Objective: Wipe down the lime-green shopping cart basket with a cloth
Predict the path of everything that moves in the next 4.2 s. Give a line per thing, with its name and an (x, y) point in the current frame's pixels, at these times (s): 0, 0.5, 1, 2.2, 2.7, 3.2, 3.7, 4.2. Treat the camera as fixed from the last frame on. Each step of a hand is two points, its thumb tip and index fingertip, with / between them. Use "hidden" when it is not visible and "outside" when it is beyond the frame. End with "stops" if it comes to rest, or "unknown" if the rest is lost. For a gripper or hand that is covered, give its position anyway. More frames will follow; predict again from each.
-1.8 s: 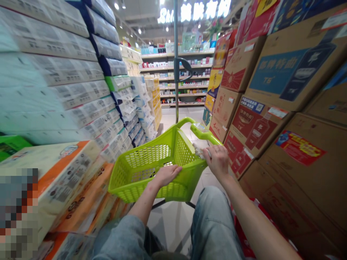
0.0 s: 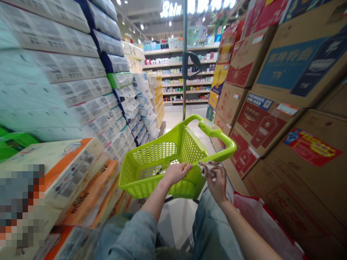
crumpled whitish cloth: (208, 168) (233, 157) (209, 162) (204, 178) (202, 184) (193, 191) (202, 171) (198, 160)
right hand: (210, 172)/(210, 172) (232, 160)/(236, 159) (210, 167)/(211, 167) (205, 181)/(206, 176) (201, 183)/(200, 176) (195, 185)/(195, 185) (204, 169)/(203, 169) (206, 164)/(200, 154)

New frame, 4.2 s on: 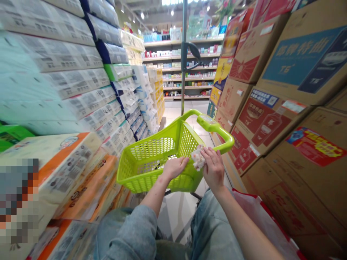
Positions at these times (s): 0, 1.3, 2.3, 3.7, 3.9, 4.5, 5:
crumpled whitish cloth: (198, 157) (188, 155) (187, 160) (185, 169) (201, 161) (185, 167) (191, 164)
left hand: (188, 158)/(184, 164) (164, 164)/(161, 171) (164, 166)/(161, 175) (167, 166)/(166, 172) (168, 164)/(165, 173) stops
right hand: (206, 161)/(199, 151) (193, 156)/(193, 158) (192, 162)/(192, 163) (193, 168)/(187, 162) (208, 162)/(202, 157) (194, 166)/(187, 162) (197, 163)/(191, 159)

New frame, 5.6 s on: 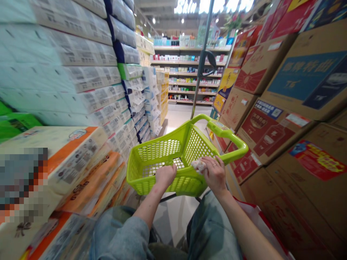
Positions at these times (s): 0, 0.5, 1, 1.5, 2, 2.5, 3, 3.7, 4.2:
crumpled whitish cloth: (198, 166) (188, 170) (185, 171) (191, 170) (190, 170) (195, 167) (209, 161) (194, 176) (192, 175)
right hand: (205, 165)/(200, 161) (197, 169)/(191, 165) (193, 170)/(187, 166) (198, 169)/(192, 163) (198, 169)/(192, 163) (203, 166)/(197, 160) (217, 164)/(210, 156) (204, 179)/(197, 170) (196, 177)/(193, 170)

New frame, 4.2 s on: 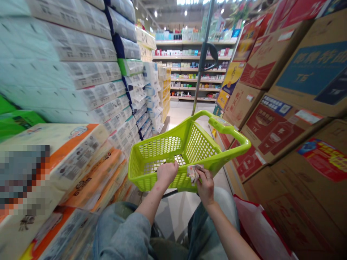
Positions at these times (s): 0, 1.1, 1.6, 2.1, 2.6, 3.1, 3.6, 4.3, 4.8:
crumpled whitish cloth: (194, 173) (184, 177) (198, 177) (198, 176) (194, 174) (194, 174) (200, 179) (212, 159) (189, 160)
right hand: (197, 175)/(194, 168) (192, 175)/(186, 171) (206, 180)/(201, 172) (202, 176)/(198, 172) (199, 178)/(195, 172) (198, 178)/(195, 171) (203, 182)/(202, 174) (215, 160)/(214, 156) (197, 163)/(193, 155)

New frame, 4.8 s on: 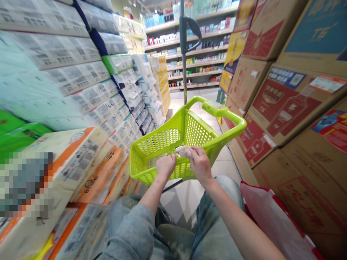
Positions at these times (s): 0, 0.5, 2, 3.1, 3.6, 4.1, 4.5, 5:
lime-green shopping cart: (182, 143) (181, 142) (182, 140) (173, 139) stops
crumpled whitish cloth: (184, 152) (183, 149) (173, 152) (193, 146) (178, 155) (178, 158) (190, 155) (189, 162)
left hand: (173, 155)/(171, 162) (174, 155)/(172, 160) (164, 158)/(163, 162) (163, 154)/(163, 161) stops
right hand: (193, 154)/(188, 147) (191, 153)/(189, 145) (179, 154)/(177, 152) (197, 149)/(194, 141) (183, 156)/(181, 154) (181, 160)/(179, 158) (187, 157)/(190, 154) (186, 160)/(188, 161)

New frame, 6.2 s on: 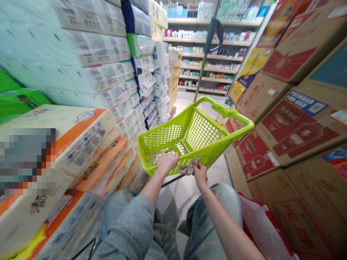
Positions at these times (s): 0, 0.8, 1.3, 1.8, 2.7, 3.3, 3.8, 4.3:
crumpled whitish cloth: (188, 168) (193, 167) (191, 172) (182, 172) (178, 174) (178, 178) stops
right hand: (193, 162)/(192, 167) (197, 160)/(199, 159) (194, 164)/(192, 165) (185, 166)/(183, 168) (181, 169)/(179, 165) (181, 173)/(177, 170) (180, 173)/(176, 170) (180, 173)/(178, 167)

